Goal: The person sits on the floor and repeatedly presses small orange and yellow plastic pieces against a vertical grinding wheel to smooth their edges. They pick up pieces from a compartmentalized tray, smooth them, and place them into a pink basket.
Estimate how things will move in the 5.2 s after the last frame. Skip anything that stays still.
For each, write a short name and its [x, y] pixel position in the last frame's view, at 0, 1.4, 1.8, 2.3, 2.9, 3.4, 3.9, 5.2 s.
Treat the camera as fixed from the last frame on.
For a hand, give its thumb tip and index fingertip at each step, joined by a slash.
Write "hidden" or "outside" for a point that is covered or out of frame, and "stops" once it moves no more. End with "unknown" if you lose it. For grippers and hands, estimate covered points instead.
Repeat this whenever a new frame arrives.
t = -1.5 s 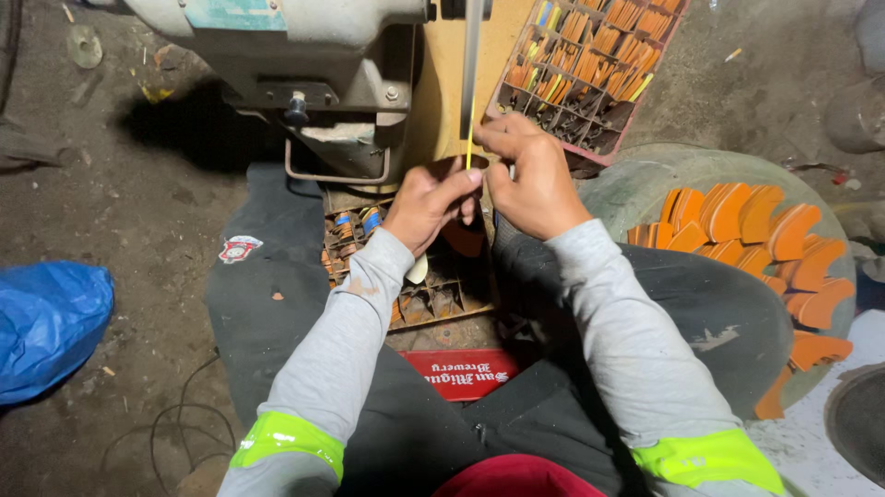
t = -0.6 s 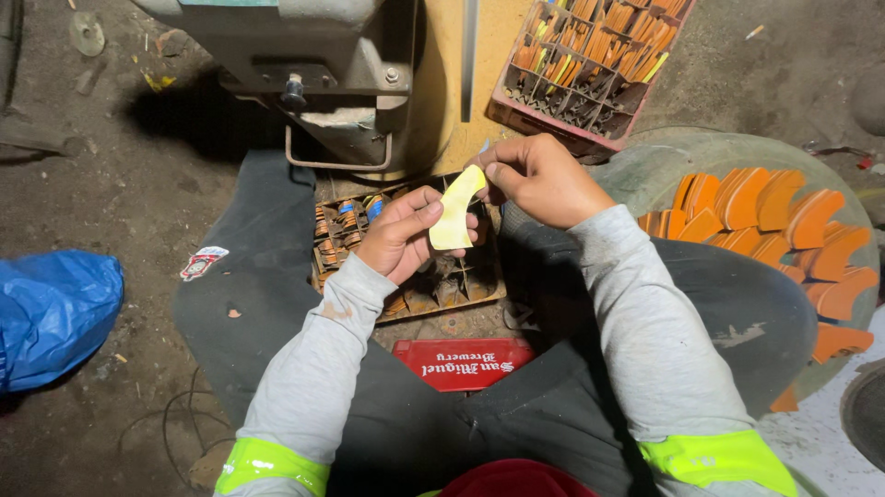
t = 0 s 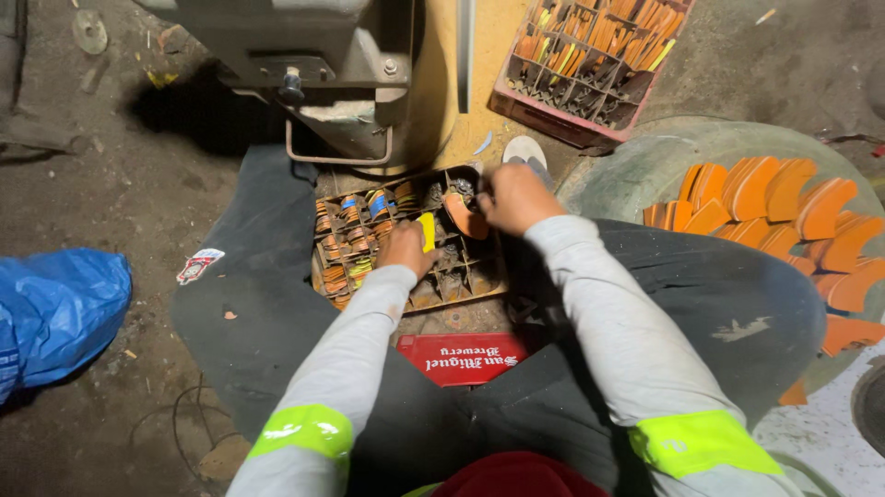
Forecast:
orange curved plastic piece: [465, 214] [470, 141] [467, 105] [473, 119] [480, 151] [473, 93] [490, 160] [473, 93]
left hand: [439, 258]/[419, 246] [470, 191]/[463, 151] [466, 158]/[474, 127] [471, 173]/[471, 134] [478, 193]/[469, 152] [473, 144]/[479, 125] [471, 197]/[446, 189] [478, 129]/[478, 135]
right hand: [484, 198]/[487, 189] [474, 175]/[473, 119] [486, 129]/[473, 68] [489, 146]/[476, 89] [501, 161]/[486, 139] [505, 122]/[483, 69] [513, 174]/[504, 131] [509, 114]/[485, 81]

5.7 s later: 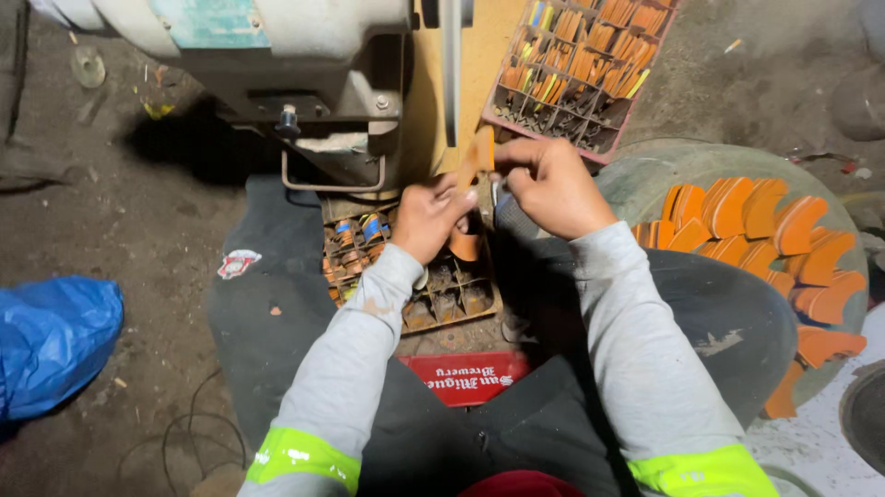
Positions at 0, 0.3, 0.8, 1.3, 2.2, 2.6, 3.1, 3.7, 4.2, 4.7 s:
orange curved plastic piece: [477, 156] [466, 128] [462, 190] [468, 147] [414, 241] [415, 263] [419, 287] stops
orange curved plastic piece: [465, 244] [465, 244] [465, 244] [465, 244] [465, 244] [452, 230] [452, 228] [483, 262] [495, 236] [491, 144]
left hand: [475, 196]/[477, 184] [470, 161]/[473, 166] [454, 201]/[437, 184] [480, 195]/[481, 160] [412, 274]/[405, 247] [414, 292]/[400, 273] [433, 252]/[408, 233] [464, 254]/[491, 262] [491, 249]/[499, 221] [494, 184]/[503, 170]
right hand: [515, 176]/[486, 158] [501, 148]/[474, 117] [492, 196]/[486, 183] [482, 156]/[475, 125] [508, 192]/[515, 183] [459, 263]/[462, 236] [465, 252]/[470, 232] [497, 219]/[484, 209] [525, 183]/[532, 161] [508, 148]/[497, 119]

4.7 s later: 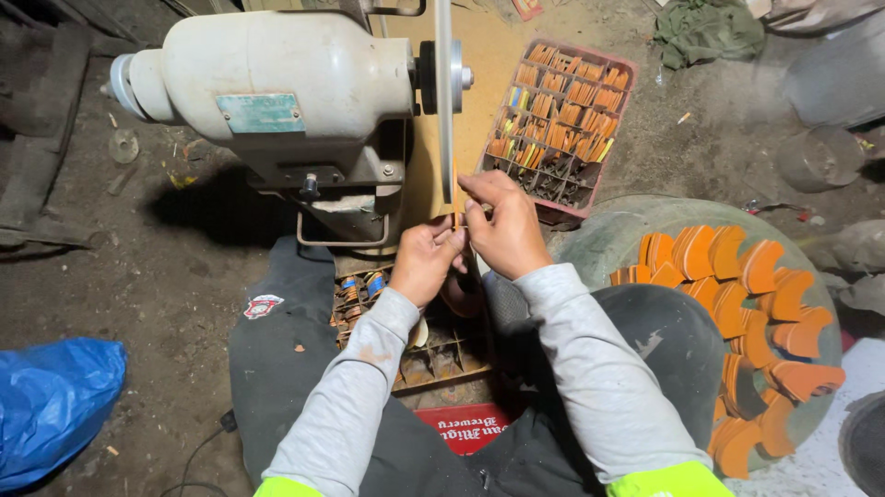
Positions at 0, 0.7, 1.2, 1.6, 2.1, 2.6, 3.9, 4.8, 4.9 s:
orange curved plastic piece: [455, 196] [460, 213] [444, 218] [447, 220] [458, 227] [442, 206] [464, 255] [445, 222] [447, 211]
left hand: [467, 234]/[474, 222] [466, 253]/[471, 234] [457, 252]/[449, 225] [459, 249]/[464, 239] [458, 263]/[452, 240] [454, 227]/[459, 226] [472, 278]/[459, 238] [457, 250]/[456, 241] [456, 243]/[459, 233]
right hand: [474, 202]/[464, 180] [486, 214]/[466, 189] [479, 226]/[457, 203] [474, 220]/[456, 194] [495, 232]/[475, 214] [471, 213]/[453, 175] [488, 225]/[480, 216] [480, 224]/[459, 217] [478, 216]/[458, 201]

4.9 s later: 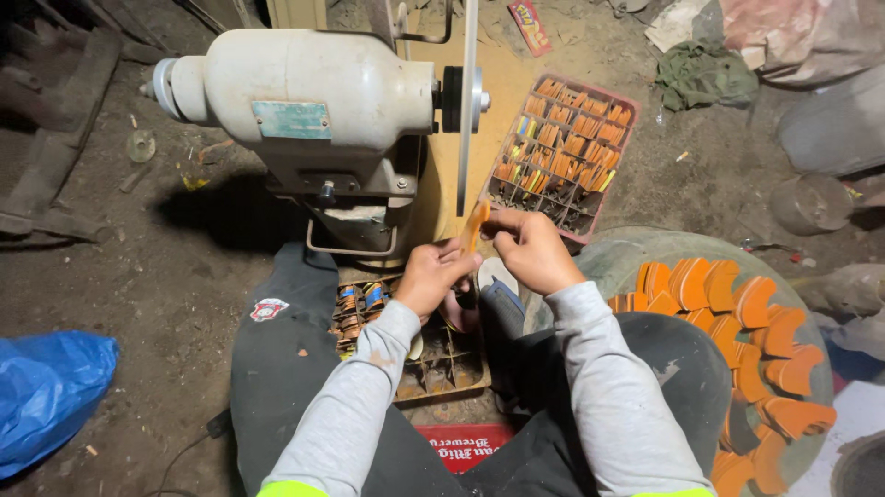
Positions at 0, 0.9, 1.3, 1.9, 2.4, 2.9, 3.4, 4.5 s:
orange curved plastic piece: [474, 228] [464, 217] [459, 249] [467, 212] [469, 265] [486, 224] [469, 217] [449, 267]
left hand: [476, 261]/[478, 251] [467, 236]/[471, 239] [456, 272]/[435, 269] [470, 233]/[471, 237] [462, 287]/[459, 249] [481, 270]/[475, 245] [477, 250]/[479, 233] [431, 290]/[432, 270]
right hand: [500, 236]/[481, 221] [489, 224]/[471, 198] [506, 260]/[482, 257] [495, 222]/[473, 197] [496, 265]/[484, 255] [488, 242]/[495, 231] [503, 229]/[477, 198] [475, 274]/[477, 270]

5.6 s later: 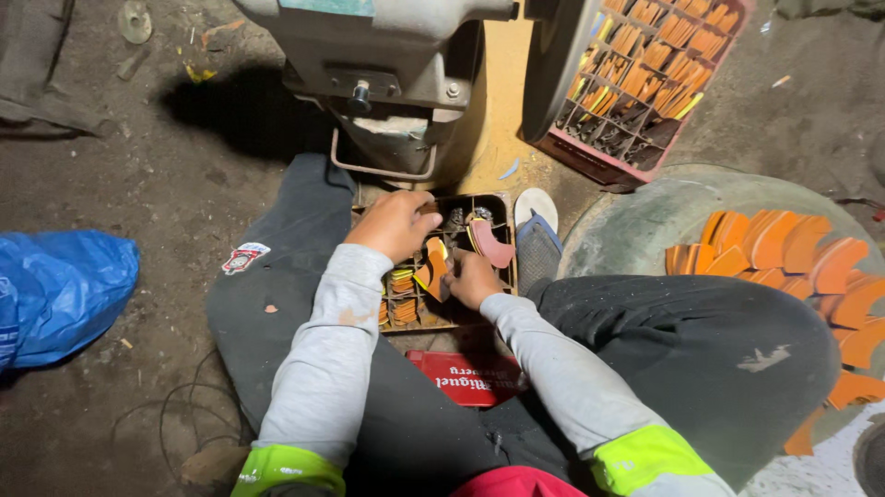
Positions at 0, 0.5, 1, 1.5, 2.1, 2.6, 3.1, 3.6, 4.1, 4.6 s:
red-brown and pink curved plastic piece: [491, 244] [482, 230] [484, 239] [550, 211] [573, 167] [558, 161] [552, 166] [560, 133] [558, 126] [555, 121]
left hand: [437, 220]/[428, 202] [453, 228]/[443, 206] [461, 237]/[452, 211] [532, 235]/[545, 242] [564, 225]/[555, 184] [536, 213]/[535, 174] [537, 211]/[527, 173] [550, 181]/[556, 169] [552, 170]/[569, 162] [553, 170]/[558, 159]
right hand: [445, 279]/[452, 269] [465, 256]/[474, 249] [496, 268]/[497, 243] [569, 215]/[568, 197] [561, 189]/[593, 175] [560, 171]/[573, 163] [556, 176]/[567, 167] [580, 151]/[577, 120] [586, 151]/[577, 115] [582, 154]/[567, 114]

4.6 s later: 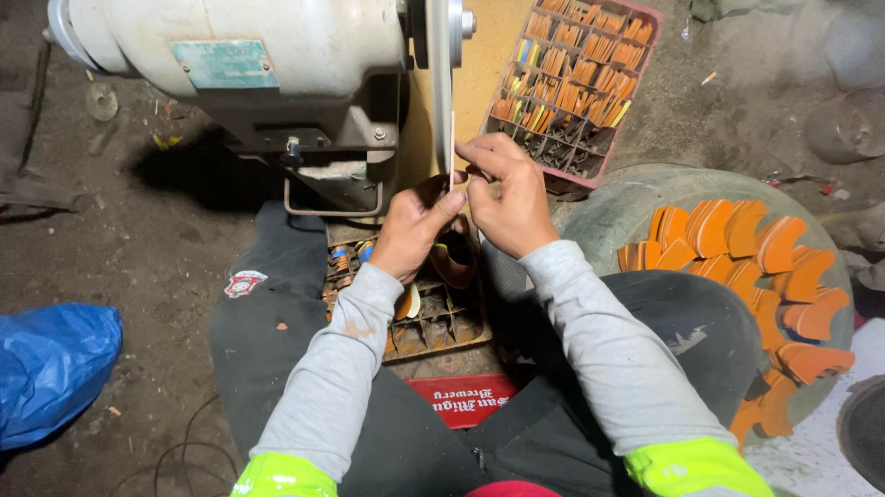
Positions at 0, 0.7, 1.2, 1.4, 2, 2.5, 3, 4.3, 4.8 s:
red-brown and pink curved plastic piece: [452, 155] [451, 156] [457, 196] [453, 153] [461, 230] [467, 198] [453, 154] [449, 163] [438, 219]
left hand: [461, 198]/[470, 186] [460, 200]/[467, 186] [464, 239]/[454, 203] [462, 201]/[470, 189] [469, 263]/[465, 242] [467, 222]/[462, 202] [458, 190]/[464, 196] [453, 190]/[459, 195] [415, 232]/[405, 211]
right hand: [480, 180]/[460, 148] [475, 178]/[459, 155] [484, 211]/[467, 194] [478, 187]/[461, 159] [477, 257]/[462, 225] [495, 177]/[482, 165] [487, 177]/[461, 146] [468, 181]/[449, 154] [474, 235]/[456, 224]

